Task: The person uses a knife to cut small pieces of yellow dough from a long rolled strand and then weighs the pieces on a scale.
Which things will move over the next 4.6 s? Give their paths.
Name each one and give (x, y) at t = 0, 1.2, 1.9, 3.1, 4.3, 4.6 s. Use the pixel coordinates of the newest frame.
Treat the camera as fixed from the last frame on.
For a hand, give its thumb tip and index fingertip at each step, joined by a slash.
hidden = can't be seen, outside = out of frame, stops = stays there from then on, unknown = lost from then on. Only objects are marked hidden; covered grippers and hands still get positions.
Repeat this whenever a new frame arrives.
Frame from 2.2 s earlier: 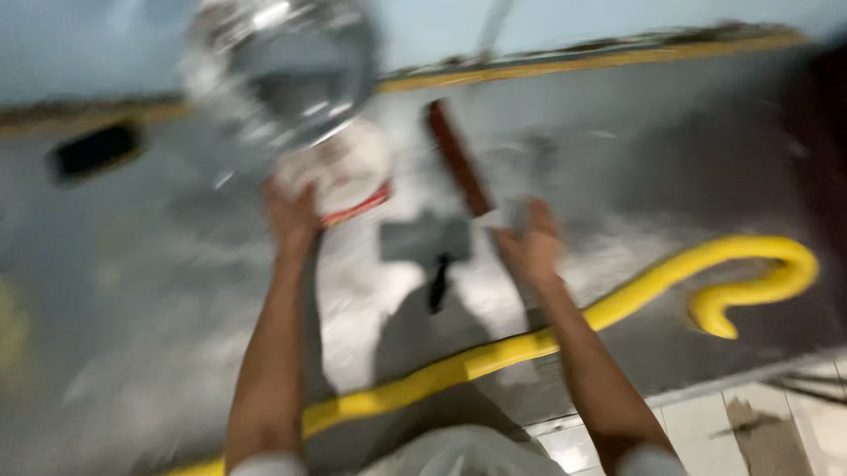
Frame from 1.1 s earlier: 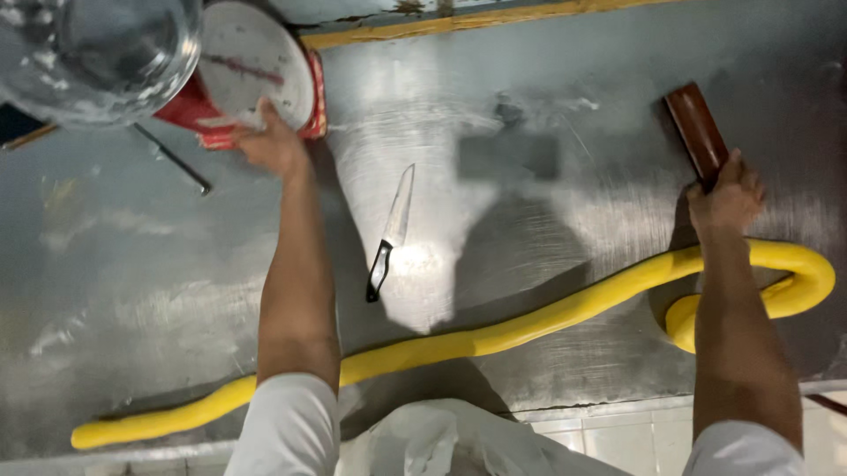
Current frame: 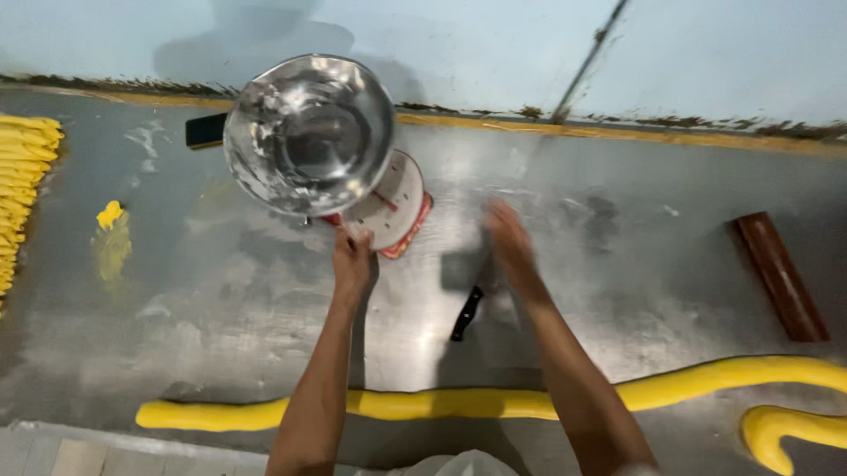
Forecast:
red dial scale with steel bowl: (355, 178) (346, 279) (346, 279) (346, 279) hidden hidden
long yellow dough strand: (622, 397) (622, 397) (505, 466) outside (562, 436) (568, 444)
left hand: (367, 234)/(359, 227) (364, 206)/(355, 190) outside outside (290, 427)/(289, 382) (286, 420)/(292, 388)
right hand: (493, 229)/(491, 212) (474, 202)/(479, 199) (435, 475)/(436, 429) outside/(445, 440) (364, 436)/(368, 382) (362, 427)/(364, 396)

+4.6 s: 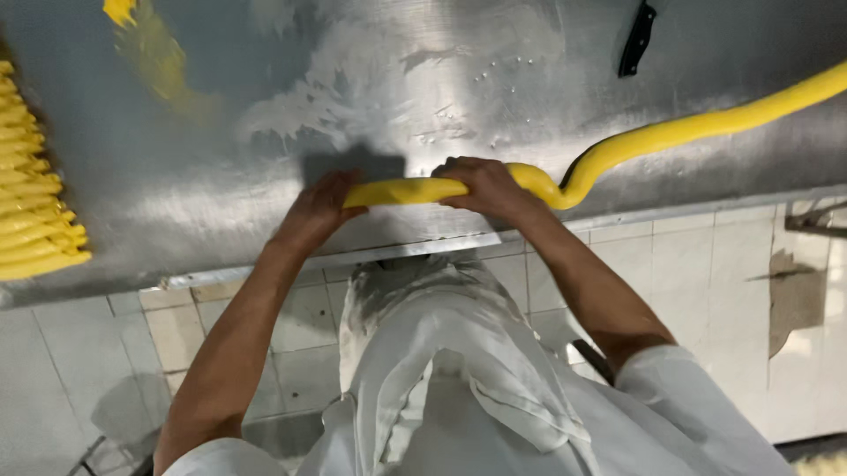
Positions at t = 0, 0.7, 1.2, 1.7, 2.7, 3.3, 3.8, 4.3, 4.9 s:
long yellow dough strand: (741, 119) (732, 111) (725, 130) (715, 148) (709, 136) (718, 121) (741, 112) (738, 149) (726, 112)
left hand: (364, 208)/(360, 176) (393, 129)/(362, 93) (427, 207)/(425, 173) (429, 204)/(429, 168) (380, 221)/(374, 179) (470, 222)/(465, 167) (441, 210)/(439, 181) (446, 212)/(434, 179) (419, 217)/(407, 180)
right hand: (444, 200)/(438, 172) (403, 124)/(420, 87) (451, 200)/(450, 172) (442, 209)/(448, 169) (431, 212)/(430, 176) (514, 217)/(533, 167) (516, 189)/(511, 159) (482, 212)/(472, 169) (449, 207)/(450, 170)

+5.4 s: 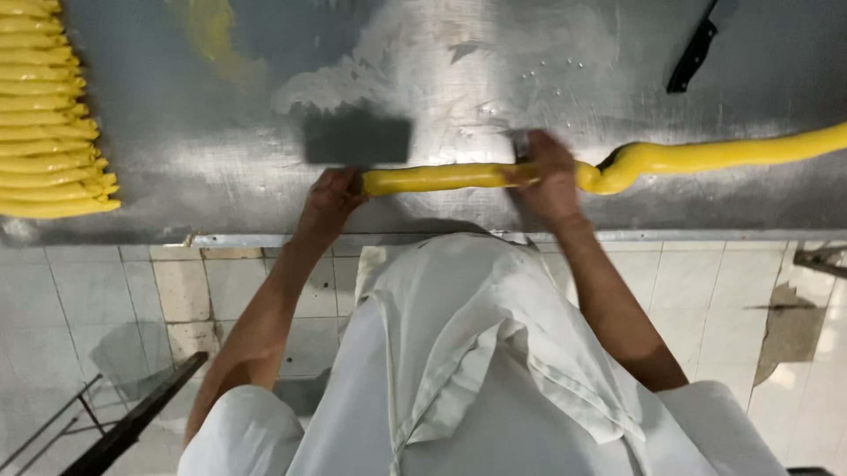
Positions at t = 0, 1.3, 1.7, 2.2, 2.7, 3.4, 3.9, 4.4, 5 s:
black-handled knife: (705, 29) (627, 128) (660, 248) (646, 223) (585, 175) (454, 197) (541, 217) (426, 180) (440, 181)
long yellow dough strand: (781, 148) (764, 138) (764, 138) (764, 138) (764, 138) (764, 138) (812, 111) (805, 96) (765, 90)
left hand: (361, 200)/(356, 171) (358, 106)/(343, 82) outside outside (267, 150)/(270, 137) (413, 182)/(418, 140) (408, 173)/(415, 133) (397, 155)/(398, 137) (401, 162)/(398, 150)
right hand: (507, 173)/(527, 137) (608, 130)/(602, 135) (650, 240)/(639, 242) (634, 218)/(632, 220) (576, 183)/(603, 154) (449, 222)/(459, 205) (514, 235)/(526, 220) (424, 212)/(431, 187) (435, 214)/(448, 192)

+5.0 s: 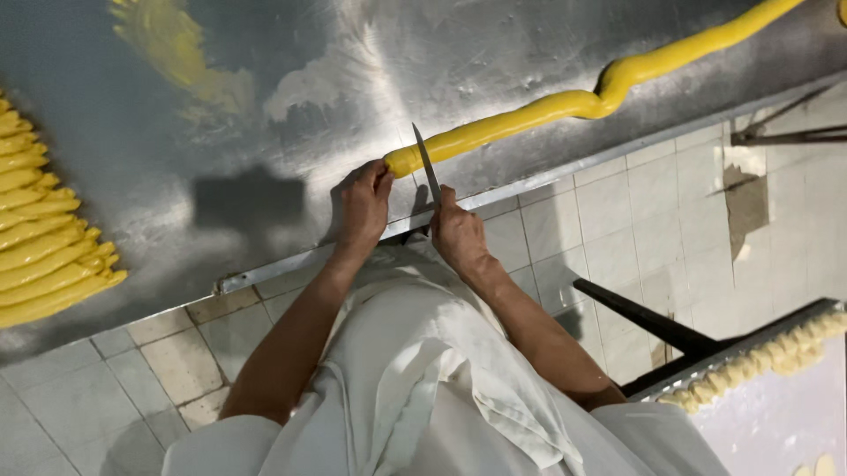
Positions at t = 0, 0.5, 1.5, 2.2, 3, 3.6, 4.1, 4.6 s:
black-handled knife: (435, 189) (429, 189) (430, 184) (423, 185) (599, 180) (595, 119) (592, 152) (574, 114)
long yellow dough strand: (735, 32) (711, 51) (719, 54) (718, 59) outside stops
small yellow dough piece: hidden hidden hidden (411, 163) (392, 157) outside outside outside
left hand: (391, 174)/(385, 162) (407, 181)/(399, 141) (416, 181)/(408, 147) (417, 179)/(410, 148) (398, 177)/(376, 149) outside outside outside
right hand: (437, 213)/(443, 189) (436, 214)/(438, 189) (439, 211)/(442, 184) (433, 214)/(438, 202) (579, 197)/(584, 195) (586, 128)/(593, 124) (581, 164)/(588, 160) (568, 124)/(574, 109)

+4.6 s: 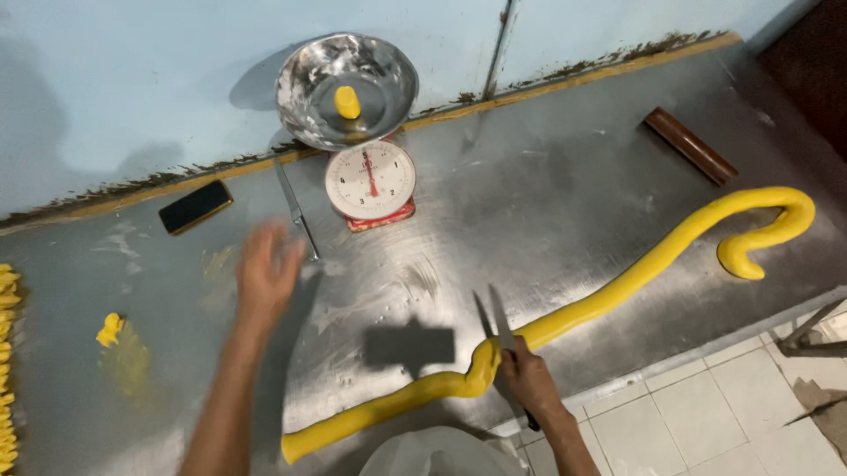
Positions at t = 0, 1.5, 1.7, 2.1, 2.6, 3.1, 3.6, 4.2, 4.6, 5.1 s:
black-handled knife: (510, 346) (507, 351) (506, 349) (506, 348) (501, 350) (508, 351) (519, 350) (344, 397) (321, 418) (322, 418)
small yellow dough piece: (347, 102) (347, 102) (347, 102) (347, 102) (347, 102) (339, 107) (247, 204) (254, 443) (284, 418) (286, 417)
left hand: (299, 248)/(282, 229) (323, 409)/(314, 395) (323, 408)/(314, 393) (326, 376)/(319, 361) (335, 123)/(305, 65) (343, 127)/(338, 92) (254, 208)/(246, 187) (272, 443)/(241, 436) (295, 426)/(270, 415) (293, 421)/(274, 410)
right hand: (506, 355)/(509, 343) (504, 358)/(507, 347) (504, 356)/(508, 346) (502, 354)/(507, 345) (499, 355)/(506, 344) (502, 356)/(510, 349) (512, 355)/(516, 346) (360, 411)/(359, 394) (340, 432)/(336, 420) (344, 428)/(338, 418)

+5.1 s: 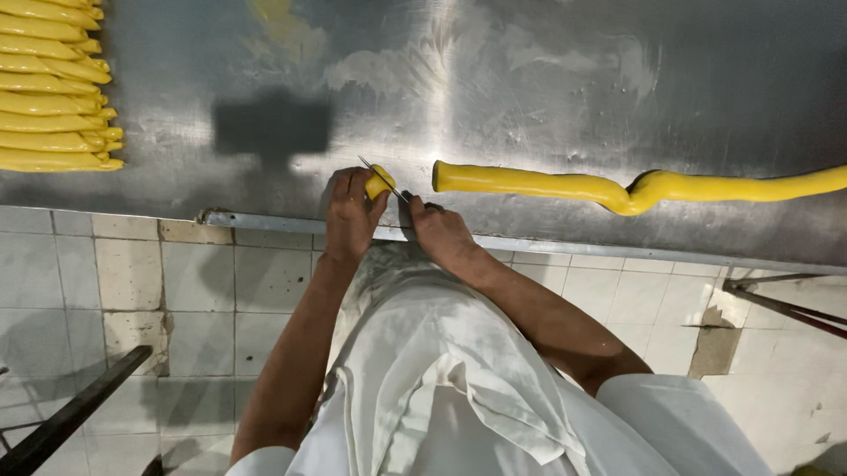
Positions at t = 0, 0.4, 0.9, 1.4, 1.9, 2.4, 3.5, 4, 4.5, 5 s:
black-handled knife: (402, 198) (397, 181) (525, 260) (570, 279) (611, 213) (619, 165) (616, 199) (624, 196) (616, 195) (623, 208)
small yellow dough piece: (377, 184) (375, 181) (345, 173) (482, 54) (448, 50) (468, 36) outside outside outside hidden
left hand: (385, 192)/(370, 171) (383, 194)/(367, 170) (365, 178)/(351, 156) (480, 72)/(490, 24) (448, 82)/(433, 17) (473, 58)/(472, 10) outside outside outside unknown
right hand: (423, 220)/(420, 207) (405, 204)/(410, 188) (515, 266)/(522, 256) (563, 278)/(569, 280) (603, 218)/(612, 216) (614, 170)/(619, 171) (609, 198)/(616, 194) (619, 195)/(624, 193) (610, 194)/(617, 190) (619, 206)/(622, 203)

